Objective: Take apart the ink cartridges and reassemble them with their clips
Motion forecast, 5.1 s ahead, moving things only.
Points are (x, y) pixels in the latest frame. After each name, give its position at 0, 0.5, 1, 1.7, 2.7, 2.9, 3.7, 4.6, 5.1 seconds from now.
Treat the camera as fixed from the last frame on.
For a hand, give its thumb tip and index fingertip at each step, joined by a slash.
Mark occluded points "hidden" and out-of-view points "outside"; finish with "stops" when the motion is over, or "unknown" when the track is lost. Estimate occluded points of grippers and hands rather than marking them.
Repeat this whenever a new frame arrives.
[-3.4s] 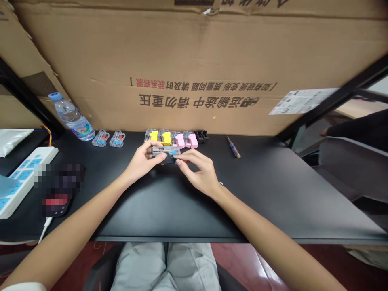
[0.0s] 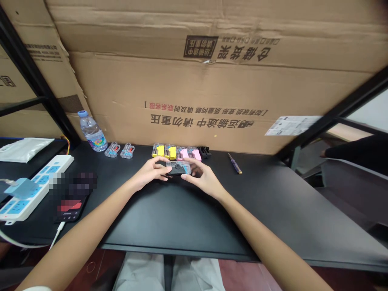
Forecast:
clear cartridge with black clip: (178, 168) (179, 166) (176, 161) (190, 151) stops
clear ink cartridge: (127, 151) (127, 151) (127, 151) (127, 151) (131, 148) (141, 157) (161, 170) (161, 168) (166, 171)
black cartridge clip: (204, 152) (204, 152) (204, 152) (204, 152) (204, 152) (204, 152) (203, 150) (217, 147) (180, 171)
left hand: (173, 167)/(170, 162) (182, 169)/(165, 172) (182, 170)/(169, 174) (171, 173)/(174, 166) (142, 158)/(141, 153) (145, 159)/(146, 156) (168, 169)/(168, 172) (165, 170)/(166, 159) (176, 185)/(177, 163)
right hand: (181, 175)/(182, 159) (182, 167)/(186, 161) (179, 169)/(180, 158) (191, 153)/(201, 153) (197, 153)/(199, 159) (198, 158)/(198, 163) (199, 159)/(197, 148) (217, 153)/(220, 144) (180, 173)/(178, 163)

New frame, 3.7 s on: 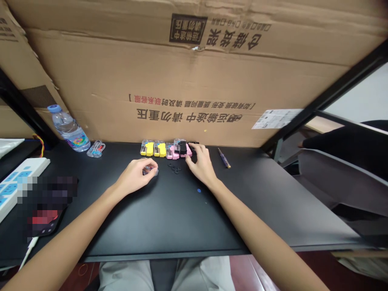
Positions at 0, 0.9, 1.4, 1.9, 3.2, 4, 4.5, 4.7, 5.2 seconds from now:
black cartridge clip: (193, 146) (206, 143) (168, 172) (164, 175) (165, 175) (166, 173) stops
left hand: (157, 169)/(157, 171) (155, 170)/(156, 157) (166, 184)/(167, 162) (162, 186)/(166, 167) (161, 184)/(167, 166) (163, 184)/(166, 166) (162, 182)/(166, 160) (161, 182)/(166, 164) (167, 182)/(170, 160)
right hand: (189, 156)/(187, 144) (207, 148)/(209, 140) (169, 172)/(167, 161) (176, 173)/(174, 172) (168, 170)/(171, 170) (172, 167)/(173, 166) (180, 167)/(178, 165) (178, 169)/(178, 169) (174, 173)/(174, 171)

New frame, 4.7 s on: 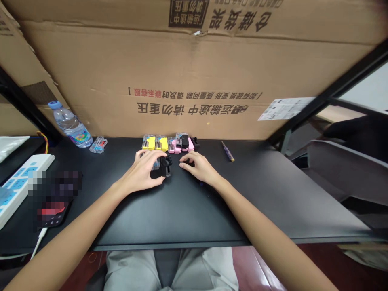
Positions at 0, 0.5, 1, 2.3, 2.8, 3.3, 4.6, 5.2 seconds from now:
black cartridge clip: (165, 167) (167, 165) (167, 160) (166, 167) (166, 158) (178, 157) (173, 162) (173, 162)
left hand: (162, 176)/(167, 158) (169, 176)/(171, 154) (162, 154)/(167, 157) (168, 164)/(168, 162) (167, 164)/(157, 159) (157, 160)/(153, 155) (160, 161)/(159, 154) (161, 162)/(162, 153)
right hand: (180, 163)/(180, 163) (176, 167)/(176, 165) (174, 167)/(173, 166) (171, 168)/(176, 161) (174, 161)/(176, 154) (177, 160)/(174, 154) (172, 168)/(172, 158) (173, 166)/(176, 156)

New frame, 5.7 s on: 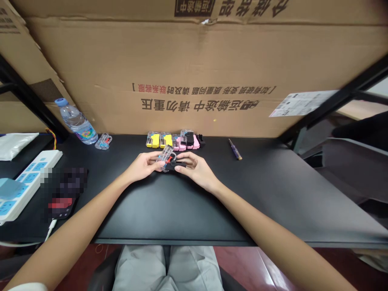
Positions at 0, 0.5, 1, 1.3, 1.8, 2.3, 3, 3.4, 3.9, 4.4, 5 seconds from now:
clear ink cartridge: (167, 158) (167, 159) (167, 160) (167, 168) (168, 149) (168, 144) (163, 154) (158, 151) (169, 137) stops
clear ink cartridge: (104, 141) (104, 141) (104, 141) (104, 141) (104, 141) (104, 141) (104, 141) (104, 141) (104, 141) (102, 142) (112, 141)
black cartridge clip: (175, 164) (172, 164) (174, 163) (175, 164) (174, 155) (181, 147) (171, 157) (165, 152) (175, 138) stops
left hand: (167, 163)/(169, 154) (168, 164)/(170, 153) (169, 162)/(170, 146) (164, 159)/(172, 154) (169, 159)/(167, 148) (164, 153)/(155, 135) (173, 167)/(166, 142) (168, 156)/(156, 139) (166, 159)/(164, 146) (127, 147)/(123, 137) (130, 149)/(123, 141)
right hand: (174, 168)/(177, 158) (174, 168)/(178, 160) (177, 159)/(179, 150) (177, 160)/(178, 151) (175, 163)/(177, 162) (182, 153)/(184, 159) (172, 164)/(174, 167) (174, 164)/(168, 157) (181, 147)/(177, 143) (180, 150)/(178, 145) (189, 149)/(186, 147)

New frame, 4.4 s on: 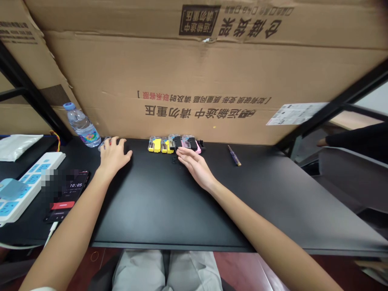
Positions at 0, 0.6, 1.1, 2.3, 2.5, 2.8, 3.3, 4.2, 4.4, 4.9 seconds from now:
clear ink cartridge: (105, 145) (115, 145) (143, 159) (159, 166) stops
black cartridge clip: (201, 145) (201, 145) (202, 145) (168, 168) (168, 168) (168, 166) (168, 167) (170, 170) (171, 170) (172, 168)
left hand: (130, 150)/(125, 141) (132, 152)/(126, 145) (148, 161)/(147, 160) (170, 178)/(172, 159) (170, 178)/(170, 158) (167, 176)/(169, 157) (168, 176)/(173, 158) (171, 179)/(175, 161) (172, 181)/(173, 161) (174, 175)/(172, 161)
right hand: (181, 155)/(179, 150) (190, 154)/(187, 152) (205, 152)/(202, 146) (174, 168)/(170, 165) (175, 170)/(173, 172) (176, 171)/(173, 170) (176, 166)/(176, 163) (174, 165)/(178, 161) (180, 159)/(180, 158) (177, 170)/(173, 164)

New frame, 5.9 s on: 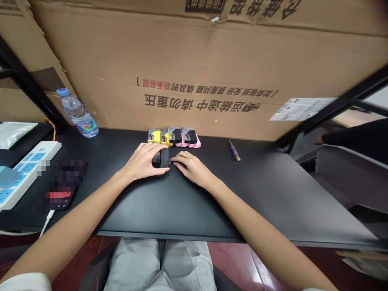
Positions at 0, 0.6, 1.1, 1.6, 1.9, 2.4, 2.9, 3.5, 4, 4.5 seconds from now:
clear ink cartridge: (157, 158) (157, 158) (157, 158) (157, 154) (157, 153) (159, 162) (157, 155) (163, 156) stops
black cartridge clip: (164, 158) (166, 160) (168, 161) (172, 167) (180, 154) (182, 151) (177, 154) (177, 158) (175, 160) (174, 161)
left hand: (167, 168)/(168, 149) (169, 168)/(172, 151) (171, 170)/(173, 151) (172, 179)/(178, 153) (157, 154)/(162, 140) (163, 167)/(160, 150) (159, 162)/(167, 146) (165, 164)/(165, 152) (168, 164)/(167, 152) (168, 165)/(168, 151)
right hand: (175, 163)/(168, 161) (169, 165)/(169, 163) (169, 163)/(176, 156) (173, 160)/(171, 152) (181, 152)/(185, 148) (184, 149)/(180, 146) (175, 159)/(176, 148) (180, 154)/(182, 153) (177, 155)/(179, 157) (176, 156)/(178, 158)

